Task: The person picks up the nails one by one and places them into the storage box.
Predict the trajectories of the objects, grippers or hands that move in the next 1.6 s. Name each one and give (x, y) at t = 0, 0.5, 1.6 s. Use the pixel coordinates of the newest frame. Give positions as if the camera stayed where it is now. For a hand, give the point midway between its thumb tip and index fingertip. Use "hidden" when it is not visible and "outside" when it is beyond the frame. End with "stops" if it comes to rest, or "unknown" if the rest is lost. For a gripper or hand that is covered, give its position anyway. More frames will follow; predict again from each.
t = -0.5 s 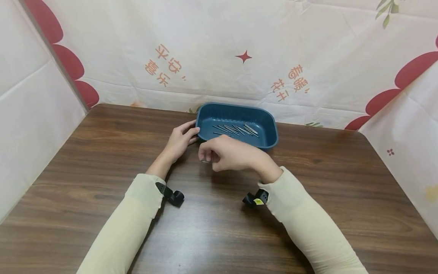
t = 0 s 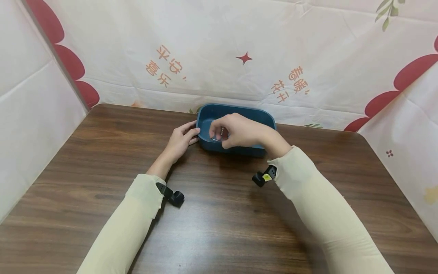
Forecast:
metal nail: (216, 139) (218, 126) hidden
right hand: (224, 142) (225, 127) unknown

